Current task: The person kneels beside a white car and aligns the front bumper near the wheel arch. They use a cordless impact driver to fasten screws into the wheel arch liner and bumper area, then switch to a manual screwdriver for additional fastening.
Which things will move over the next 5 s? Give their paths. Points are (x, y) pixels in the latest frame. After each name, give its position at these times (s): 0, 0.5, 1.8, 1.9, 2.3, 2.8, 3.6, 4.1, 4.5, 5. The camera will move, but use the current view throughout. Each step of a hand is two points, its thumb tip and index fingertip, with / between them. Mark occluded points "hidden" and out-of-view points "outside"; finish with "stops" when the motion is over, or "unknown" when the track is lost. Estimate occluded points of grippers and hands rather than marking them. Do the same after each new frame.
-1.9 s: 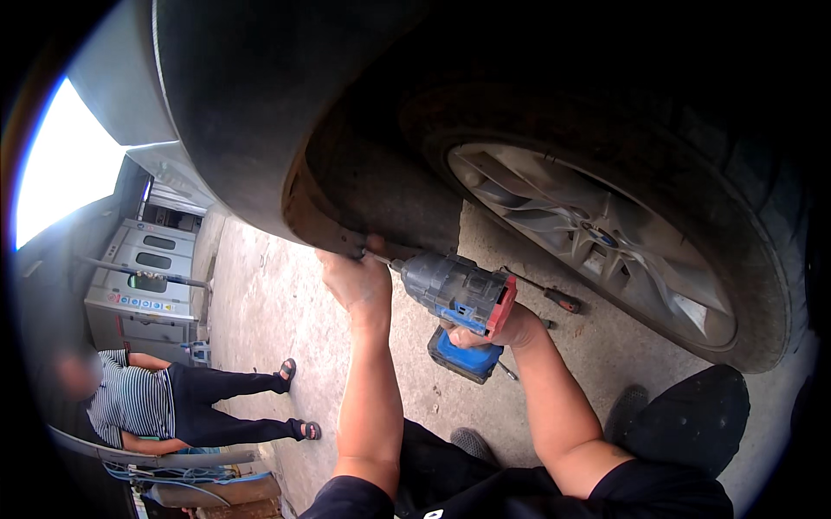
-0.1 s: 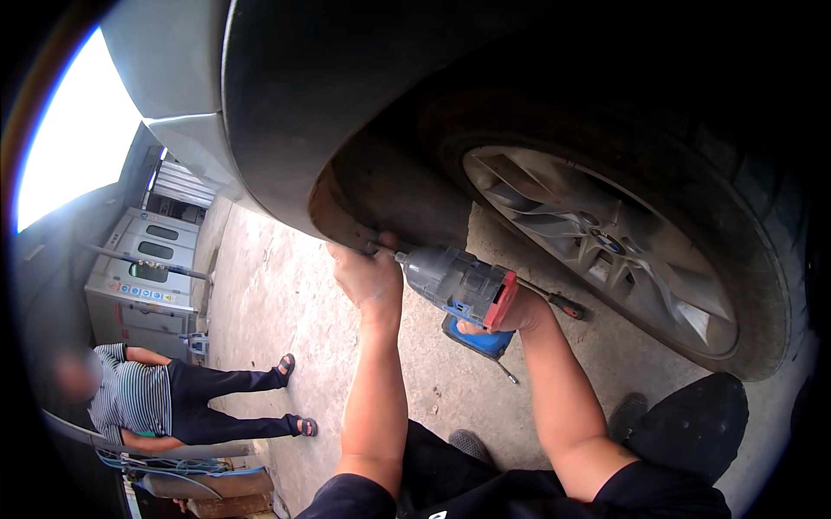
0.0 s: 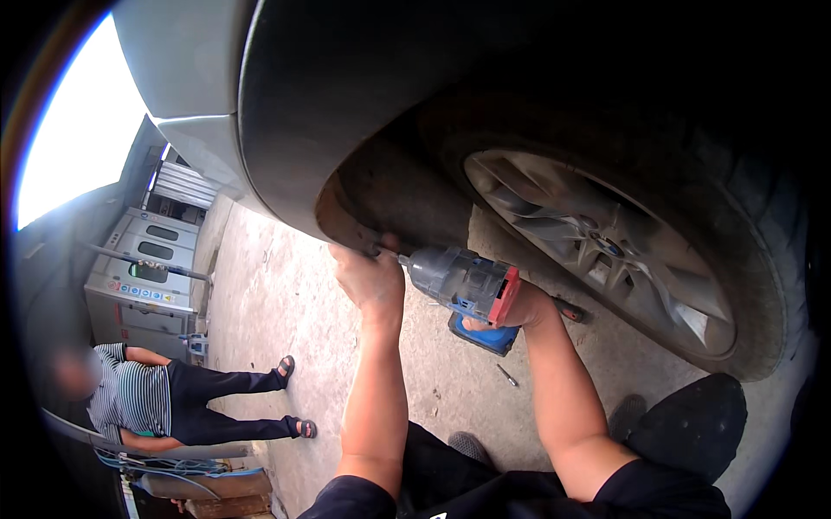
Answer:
blue and red cordless impact driver: (467, 285) (503, 296) (480, 317) (481, 318) (433, 366) (476, 352) (474, 328) (446, 358) (435, 369) (433, 369)
left hand: (377, 240)/(359, 238) (408, 273)/(371, 252) (425, 263)/(418, 270) (432, 261)/(424, 270) (418, 315)/(403, 315) (422, 334)/(418, 337) (416, 317)/(409, 309) (392, 338)/(379, 332) (397, 344)/(385, 332) (399, 346)/(388, 338)
right hand: (463, 326)/(457, 297) (491, 331)/(479, 296) (471, 340)/(472, 316) (471, 340)/(473, 316) (430, 375)/(427, 342) (467, 358)/(464, 349) (473, 336)/(471, 329) (438, 365)/(438, 349) (427, 380)/(430, 353) (425, 383)/(428, 352)

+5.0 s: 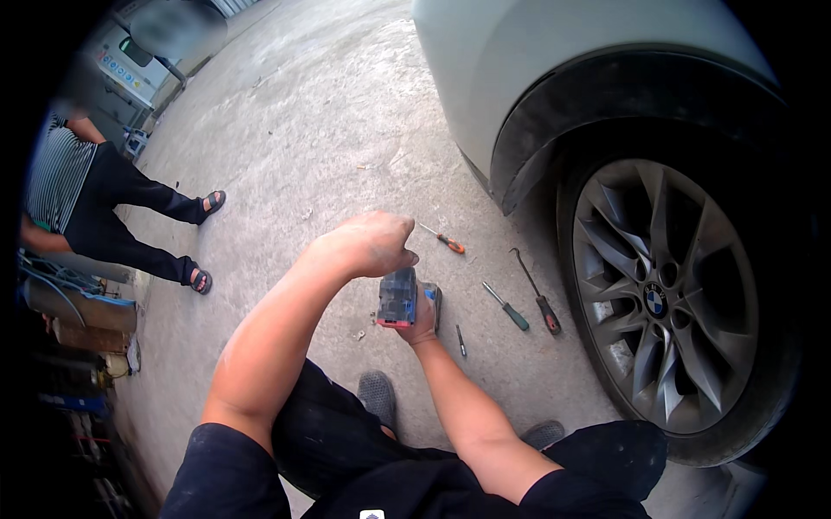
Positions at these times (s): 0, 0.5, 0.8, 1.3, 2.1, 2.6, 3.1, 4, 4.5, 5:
blue and red cordless impact driver: (397, 297) (396, 296) (393, 295) (389, 296) (388, 296) (385, 298) (383, 300) stops
left hand: (411, 261)/(396, 242) (408, 264)/(395, 243) (406, 268)/(396, 240) (404, 269)/(395, 239) (407, 273)/(398, 243) (406, 279)/(400, 251) (409, 282)/(402, 254) (415, 287)/(407, 259) stops

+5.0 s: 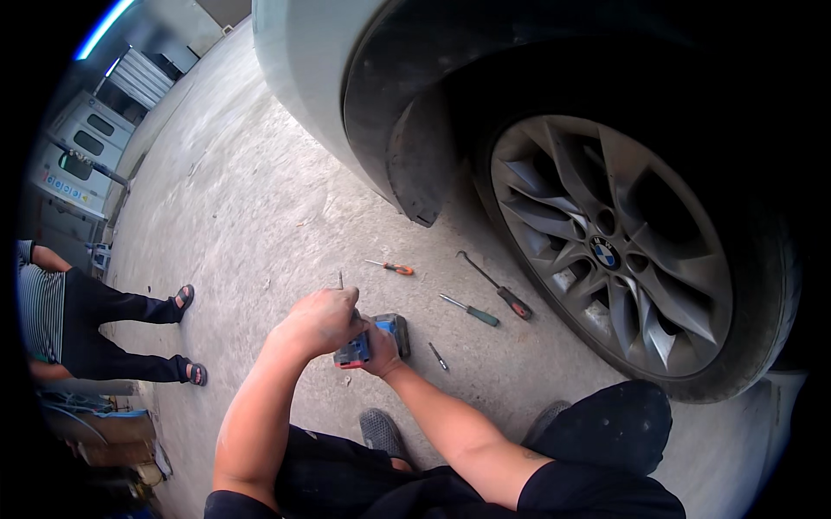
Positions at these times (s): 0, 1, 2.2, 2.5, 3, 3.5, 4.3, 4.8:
blue and red cordless impact driver: (353, 348) (352, 350) (381, 337) stops
right hand: (342, 351)/(356, 315) (340, 353)/(356, 315) (359, 343)/(367, 321) stops

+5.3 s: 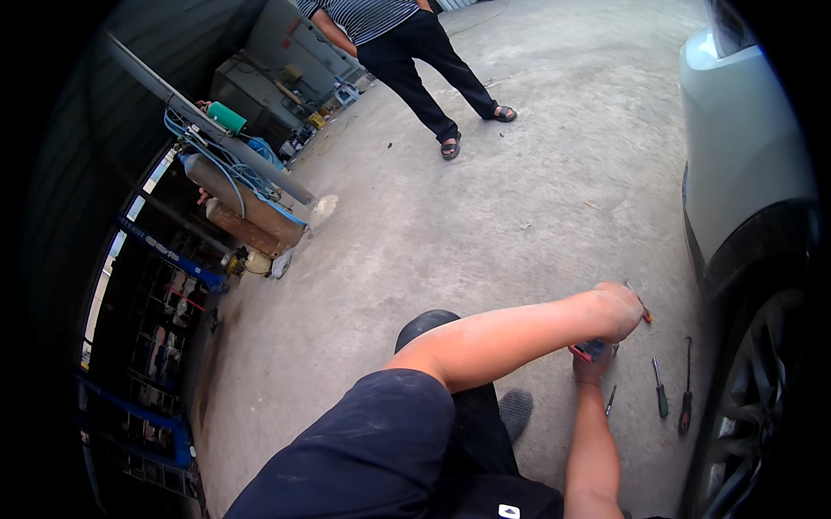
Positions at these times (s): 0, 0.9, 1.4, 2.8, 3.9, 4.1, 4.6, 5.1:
blue and red cordless impact driver: (588, 350) (573, 347) (567, 343) (598, 353) (594, 353) (593, 354) (578, 352) (575, 331)
left hand: (615, 330)/(616, 325) (612, 331)/(609, 317) (609, 331)/(607, 313) (614, 333)/(622, 329) (620, 327)/(626, 322) (622, 328)/(626, 323) (616, 333)/(615, 320) (603, 306)/(602, 275)

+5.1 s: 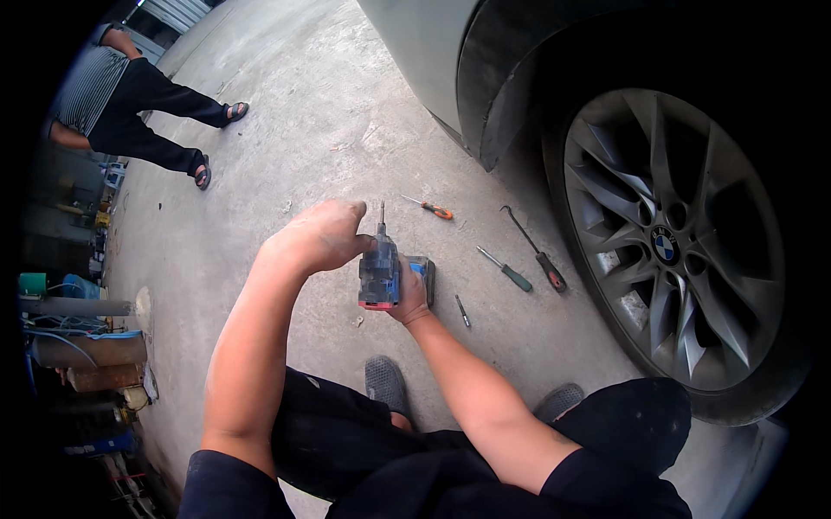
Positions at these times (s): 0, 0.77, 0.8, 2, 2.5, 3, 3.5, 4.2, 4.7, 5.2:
blue and red cordless impact driver: (380, 275) (385, 271) (385, 272) (426, 273) (432, 274) (445, 270) (437, 265) (418, 260) (441, 243) (414, 254)
small metal clip: (360, 322) (360, 322) (360, 322) (360, 322) (369, 294) (329, 319) (297, 339) stops
left hand: (369, 246)/(355, 215) (379, 244)/(365, 216) (379, 243)/(365, 217) (368, 319)/(364, 311) (376, 304)/(377, 297) (303, 331)/(299, 327) (270, 313)/(261, 309) (120, 456)/(102, 430) (118, 462)/(112, 435) (359, 167)/(371, 178)
right hand: (367, 289)/(392, 250) (370, 284)/(393, 247) (370, 284)/(392, 247) (407, 282)/(410, 271) (408, 283)/(410, 272) (422, 282)/(422, 274) (419, 275)/(415, 260) (408, 265)/(409, 268) (420, 257)/(424, 243) (390, 273)/(397, 245)

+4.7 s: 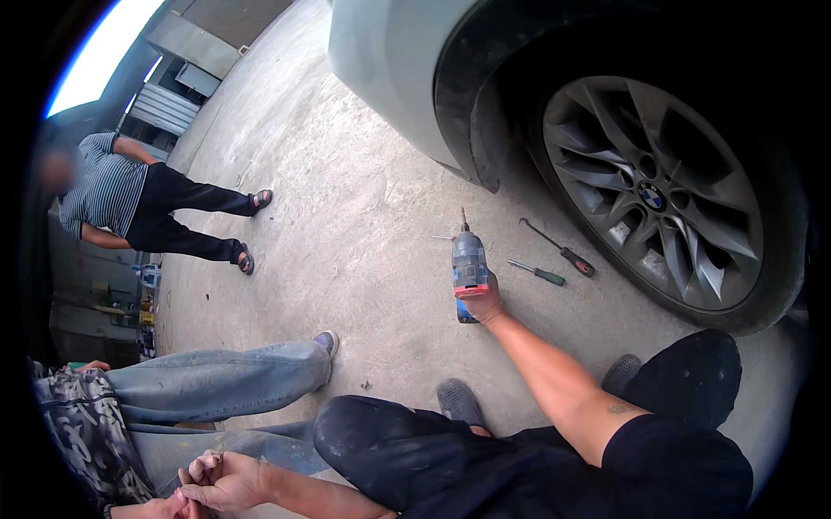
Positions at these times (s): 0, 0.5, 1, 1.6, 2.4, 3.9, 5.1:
blue and red cordless impact driver: (469, 266) (446, 276) (471, 262) (508, 253) (531, 229) (540, 220) (524, 235)
small screw: hidden hidden hidden (454, 201) (467, 183) (475, 178) (479, 181)
left hand: (183, 488)/(179, 465) (384, 212)/(395, 221) (416, 191)/(440, 193) (446, 197)/(468, 198) (465, 183)/(482, 181) (503, 183)/(503, 175) (496, 185)/(499, 185)
right hand: (454, 283)/(454, 270) (430, 296)/(430, 272) (460, 291)/(463, 273) (490, 287)/(493, 276) (516, 263)/(511, 245) (533, 253)/(517, 235) (505, 265)/(507, 255)

